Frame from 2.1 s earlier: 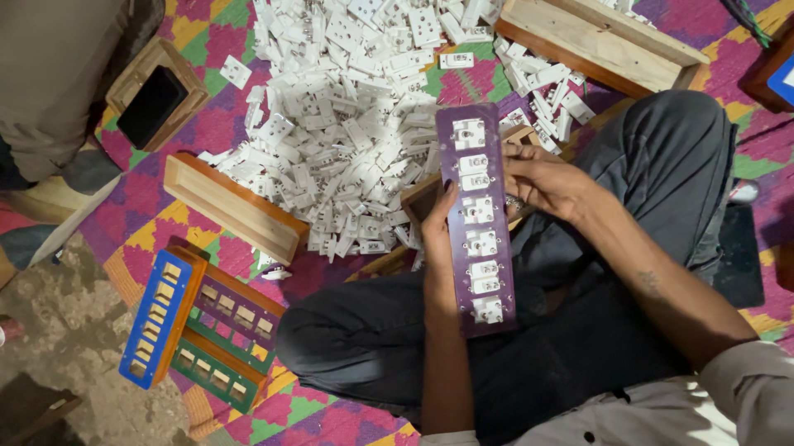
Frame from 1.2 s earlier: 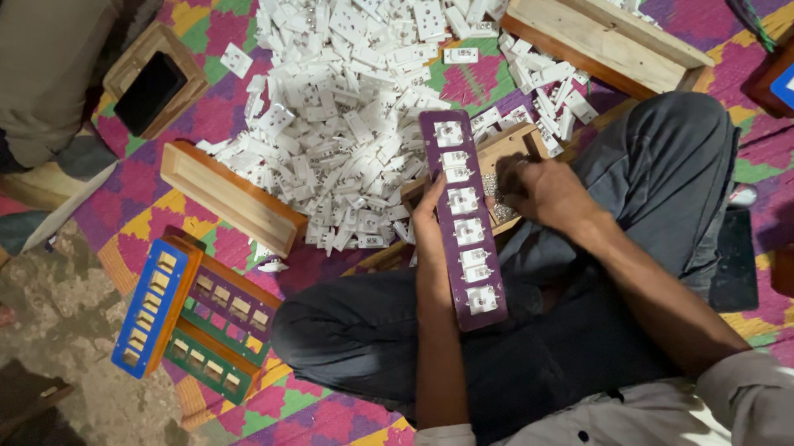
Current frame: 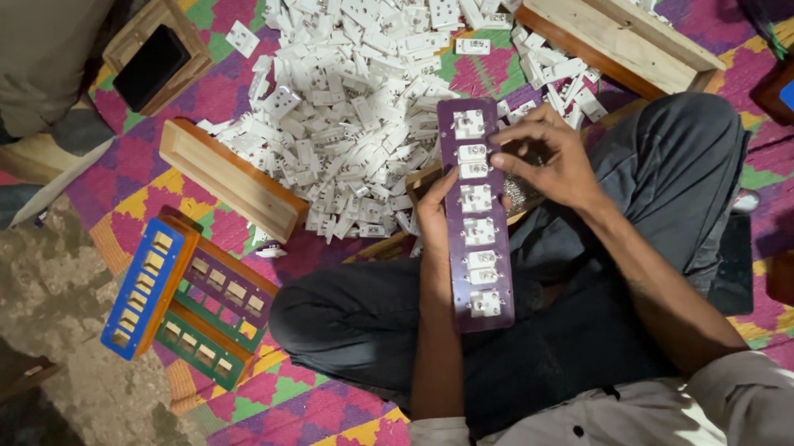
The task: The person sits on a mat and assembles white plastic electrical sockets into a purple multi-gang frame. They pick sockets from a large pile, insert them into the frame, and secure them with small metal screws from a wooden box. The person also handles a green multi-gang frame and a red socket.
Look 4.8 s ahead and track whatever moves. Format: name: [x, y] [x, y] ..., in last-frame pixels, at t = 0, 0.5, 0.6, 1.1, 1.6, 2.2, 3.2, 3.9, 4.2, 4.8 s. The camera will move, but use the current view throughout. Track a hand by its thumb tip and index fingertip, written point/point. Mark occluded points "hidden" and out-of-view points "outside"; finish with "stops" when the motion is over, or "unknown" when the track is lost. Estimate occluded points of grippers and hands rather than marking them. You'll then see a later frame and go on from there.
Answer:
purple multi-gang frame with white sockets: [475, 216] [462, 227] [467, 228] [485, 227] [484, 228] [478, 224] [469, 229] [456, 218] [453, 216] [462, 219]
left hand: [448, 167]/[480, 156] [426, 173]/[450, 162] [429, 168]/[450, 160] [459, 168]/[487, 156] [463, 165]/[472, 139] [454, 159]/[472, 156] [437, 163]/[467, 162] [400, 165]/[443, 164] [379, 163]/[405, 140] [387, 168]/[410, 147]
right hand: [495, 163]/[496, 151] [484, 203]/[488, 207] [489, 200]/[490, 205] [506, 136]/[503, 140] [522, 127]/[519, 132] [513, 174]/[516, 163] [481, 160]/[482, 143] outside [406, 95]/[398, 97] [441, 106]/[453, 129]

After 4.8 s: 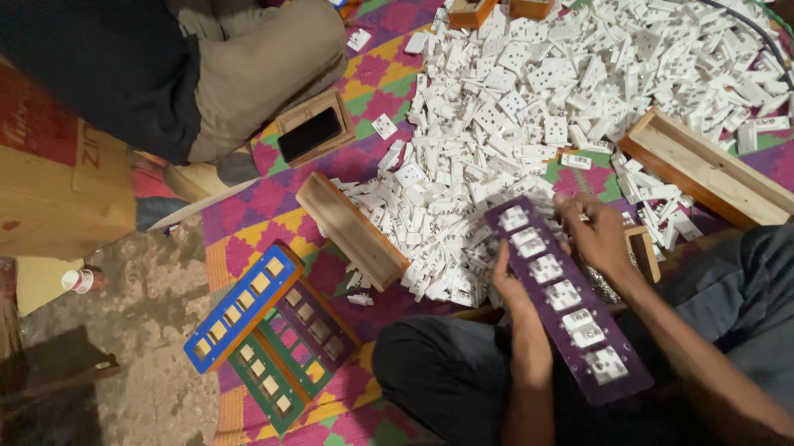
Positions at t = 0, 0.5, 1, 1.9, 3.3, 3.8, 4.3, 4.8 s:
purple multi-gang frame with white sockets: [564, 297] [561, 292] [571, 276] [723, 143] [562, 241] [566, 3] [566, 3] hidden
long wooden switchboard base: [712, 173] [712, 173] [712, 173] [699, 172] [553, 244] [557, 16] [557, 16] hidden
green multi-gang frame with red socket and wooden base: hidden hidden hidden hidden hidden [334, 59] [370, 64] [546, 247]
left hand: [503, 239]/[527, 226] [489, 240]/[507, 225] [502, 238]/[514, 223] [527, 238]/[546, 232] [518, 231]/[520, 221] [506, 232]/[533, 226] [499, 238]/[522, 221] [506, 248]/[535, 211]
right hand: [561, 201]/[563, 223] [533, 220]/[516, 219] [602, 296]/[588, 283] [692, 182]/[748, 142] [587, 254]/[591, 250] [532, 81]/[557, 69] [373, 72]/[363, 83] [578, 243]/[569, 229]

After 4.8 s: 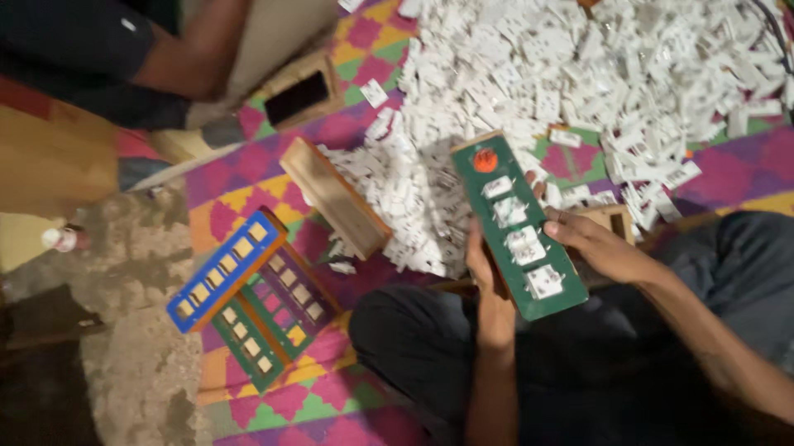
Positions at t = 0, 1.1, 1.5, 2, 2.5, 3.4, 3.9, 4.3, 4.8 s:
green multi-gang frame with red socket and wooden base: [517, 225] [541, 244] [544, 241] [539, 242] [544, 233] [543, 230] [541, 228] [537, 225] [532, 226]
left hand: [476, 226]/[506, 190] [523, 257]/[538, 232] [527, 250]/[548, 227] [523, 252]/[536, 224] [545, 265]/[539, 227] [548, 268]/[524, 215] [550, 254]/[538, 225] [557, 242]/[508, 203] [557, 244]/[492, 209]
right hand: [546, 222]/[539, 208] [569, 217]/[562, 199] [568, 215]/[569, 201] [567, 213]/[575, 203] [569, 243]/[571, 230] [577, 220]/[576, 207] [571, 211]/[567, 195] [567, 206]/[563, 191] [564, 207]/[559, 196]

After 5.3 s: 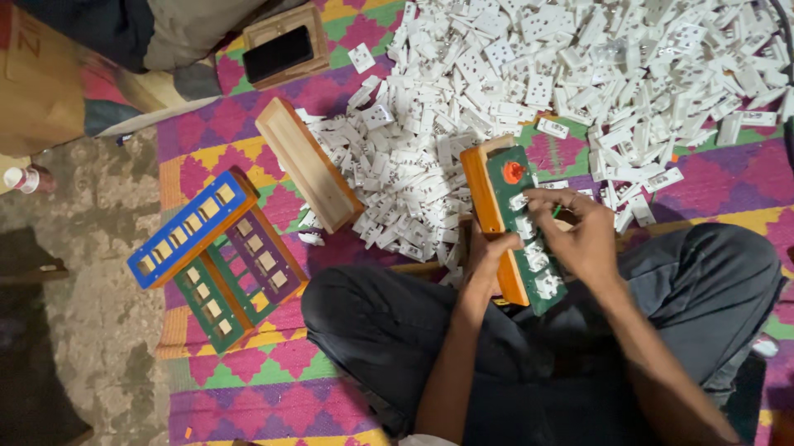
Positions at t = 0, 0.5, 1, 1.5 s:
left hand: [517, 242]/[504, 207] [489, 239]/[539, 193] [491, 239]/[520, 221] [487, 219]/[503, 213]
right hand: [536, 204]/[532, 193] [580, 180]/[558, 176] [557, 173]/[553, 157] unknown

